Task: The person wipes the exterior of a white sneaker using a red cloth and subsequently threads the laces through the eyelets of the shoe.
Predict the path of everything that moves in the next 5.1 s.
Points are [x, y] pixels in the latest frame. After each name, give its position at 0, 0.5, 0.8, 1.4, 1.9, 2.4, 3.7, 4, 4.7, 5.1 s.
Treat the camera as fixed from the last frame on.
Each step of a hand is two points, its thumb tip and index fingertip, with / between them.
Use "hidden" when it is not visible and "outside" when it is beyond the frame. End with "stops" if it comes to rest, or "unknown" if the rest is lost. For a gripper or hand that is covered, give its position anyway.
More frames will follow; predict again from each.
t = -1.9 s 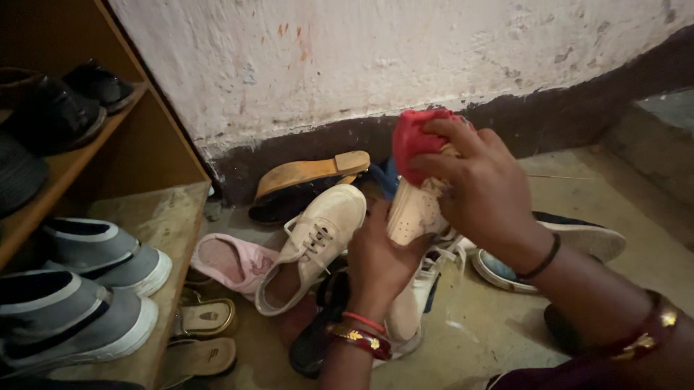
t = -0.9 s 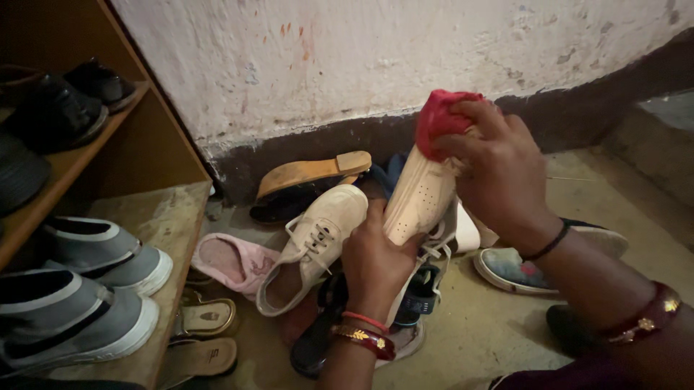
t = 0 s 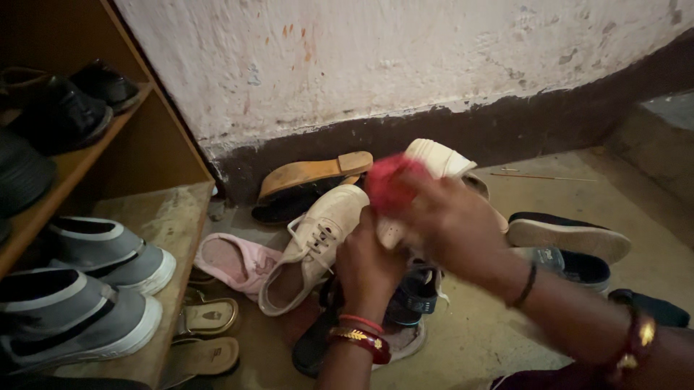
white lace-up sneaker: [434, 173] [436, 182] [419, 189] [418, 189] [421, 183] [416, 183] [418, 189] [411, 197] [419, 184] [411, 193]
red cloth: [393, 184] [388, 198] [442, 128] [439, 131] [455, 123] [448, 117] [407, 161] [422, 141] [444, 119] [426, 135]
left hand: [408, 241]/[379, 219] [411, 235]/[387, 210] [412, 237]/[384, 213] [407, 234]/[380, 207] [400, 228]/[373, 198] [397, 226]/[372, 197] [395, 228]/[376, 199] [396, 228]/[376, 200] [398, 224]/[376, 199] [392, 226]/[375, 197]
right hand: [418, 234]/[390, 227] [411, 243]/[386, 237] [455, 174]/[435, 147] [455, 179]/[432, 154] [464, 173]/[449, 144] [461, 163]/[438, 138] [436, 208]/[397, 191] [440, 194]/[408, 178] [452, 166]/[437, 142] [447, 181]/[410, 167]

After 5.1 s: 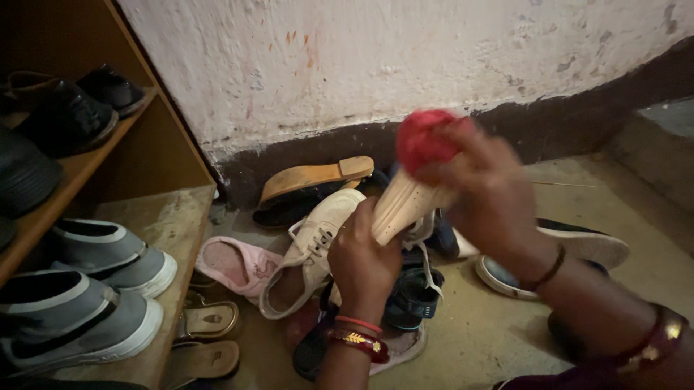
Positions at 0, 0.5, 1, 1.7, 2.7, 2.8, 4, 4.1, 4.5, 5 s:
white lace-up sneaker: [412, 197] [435, 173] [438, 172] [410, 201] [437, 170] [409, 204] [416, 189] [419, 183] [408, 204] [436, 169]
red cloth: [427, 141] [402, 171] [393, 181] [420, 144] [390, 183] [408, 160] [429, 127] [450, 107] [402, 160] [388, 180]
right hand: [447, 185]/[412, 172] [420, 216]/[394, 208] [423, 234]/[391, 224] [439, 187]/[403, 174] [419, 219]/[395, 215] [424, 212]/[391, 200] [437, 176]/[414, 158] [445, 150]/[438, 133] [426, 207]/[385, 199] [409, 231]/[383, 227]

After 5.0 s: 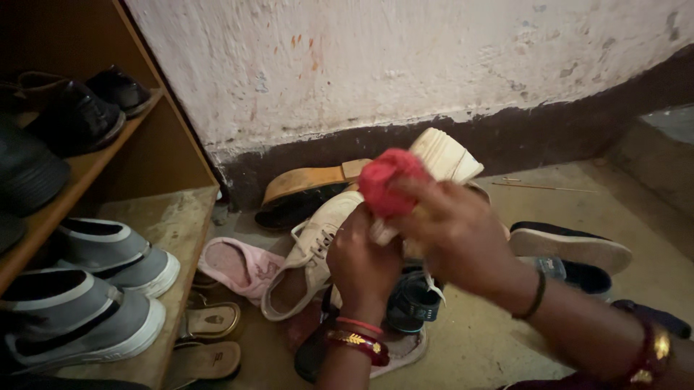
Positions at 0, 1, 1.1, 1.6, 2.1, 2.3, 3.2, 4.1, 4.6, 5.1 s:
white lace-up sneaker: [439, 171] [438, 170] [438, 170] [436, 172] [439, 168] [406, 203] [428, 182] [385, 214] [362, 224] [317, 225]
red cloth: [391, 182] [393, 182] [393, 186] [386, 196] [391, 178] [416, 148] [488, 135] [429, 179] [396, 206] [386, 234]
left hand: [400, 224]/[383, 207] [395, 221]/[377, 204] [395, 226]/[375, 204] [392, 225]/[377, 209] [396, 224]/[377, 204] [392, 231]/[375, 202] [389, 228]/[374, 197] [380, 221]/[363, 209] [363, 225]/[345, 227] [317, 229]/[300, 242]
right hand: [412, 232]/[386, 228] [417, 226]/[388, 204] [421, 243]/[386, 234] [404, 240]/[378, 235] [405, 224]/[382, 211] [429, 193]/[393, 178] [482, 124]/[472, 99] [433, 192]/[422, 157] [394, 254]/[383, 233] [413, 286]/[389, 272]

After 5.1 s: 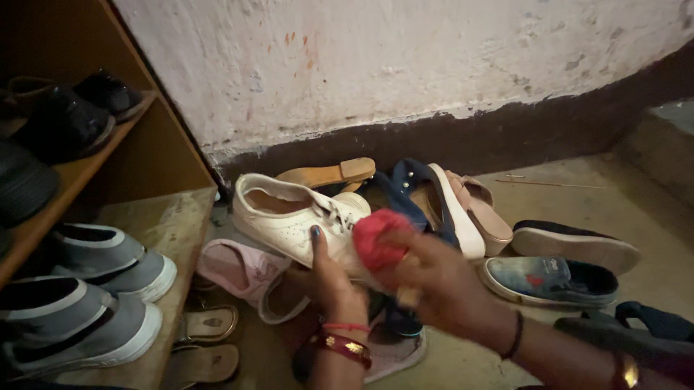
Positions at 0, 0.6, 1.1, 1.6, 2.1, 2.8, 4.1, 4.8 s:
white lace-up sneaker: [314, 227] [335, 252] [366, 246] [445, 232] [403, 276] [401, 277] [424, 287] [421, 286]
red cloth: [382, 238] [468, 228] stops
left hand: [314, 231]/[298, 244] [320, 248]/[306, 244] [353, 247]/[348, 244] [354, 241]/[340, 226] [379, 284]/[378, 272] [390, 268]/[382, 262] [388, 249]/[402, 255] [378, 254]/[384, 257]
right hand: [410, 290]/[385, 277] [463, 283]/[452, 247] [446, 247]/[429, 241] [507, 189]/[499, 186] [417, 225]/[426, 201] [423, 283]/[418, 253] [435, 291]/[434, 282] [431, 289]/[424, 272]

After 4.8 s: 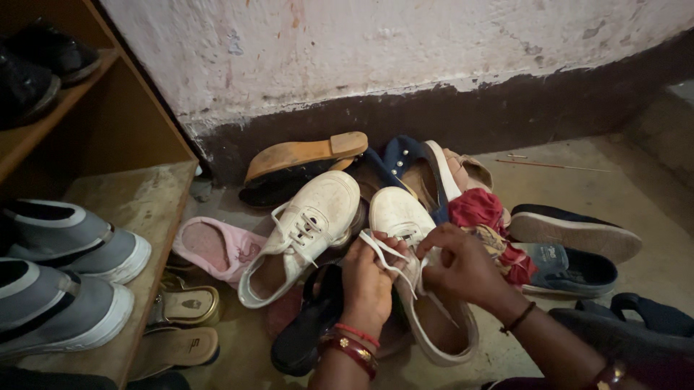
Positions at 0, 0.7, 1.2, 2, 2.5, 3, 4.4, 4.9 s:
white lace-up sneaker: [419, 271] [417, 270] [422, 272] [436, 272] [447, 285] [418, 277] [392, 282] [398, 291]
left hand: [373, 236]/[380, 238] [353, 231]/[362, 242] [343, 232]/[347, 243] [373, 231]/[376, 221] [434, 256]/[439, 246] [388, 240]/[399, 243] [366, 233]/[372, 245] [390, 245]/[392, 251]
right hand: [430, 274]/[422, 256] [477, 210]/[468, 219] [494, 211]/[487, 214] [463, 213]/[451, 213] [445, 229]/[432, 226] [493, 186]/[459, 190] [431, 254]/[434, 274] [445, 234]/[450, 256]

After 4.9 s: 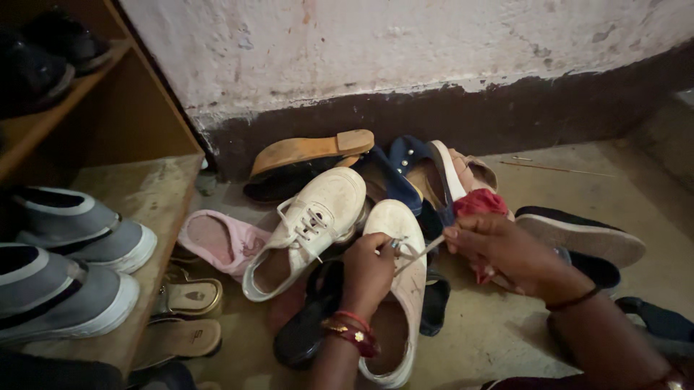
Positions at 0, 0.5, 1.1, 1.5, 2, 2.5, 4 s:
white lace-up sneaker: [399, 287] [402, 289] [397, 287] [407, 286] [407, 294] [418, 294] [422, 297]
left hand: [392, 241]/[394, 247] [409, 247]/[406, 264] [398, 241]/[406, 252] [395, 246]/[402, 252] [413, 253]/[411, 262] [407, 252]/[417, 255] [424, 266]/[422, 255]
right hand: [448, 231]/[452, 252] [379, 200]/[382, 202] [435, 255]/[432, 266] [469, 241]/[465, 252] [456, 246]/[446, 248] [464, 259]/[456, 266] [433, 264]/[421, 268]

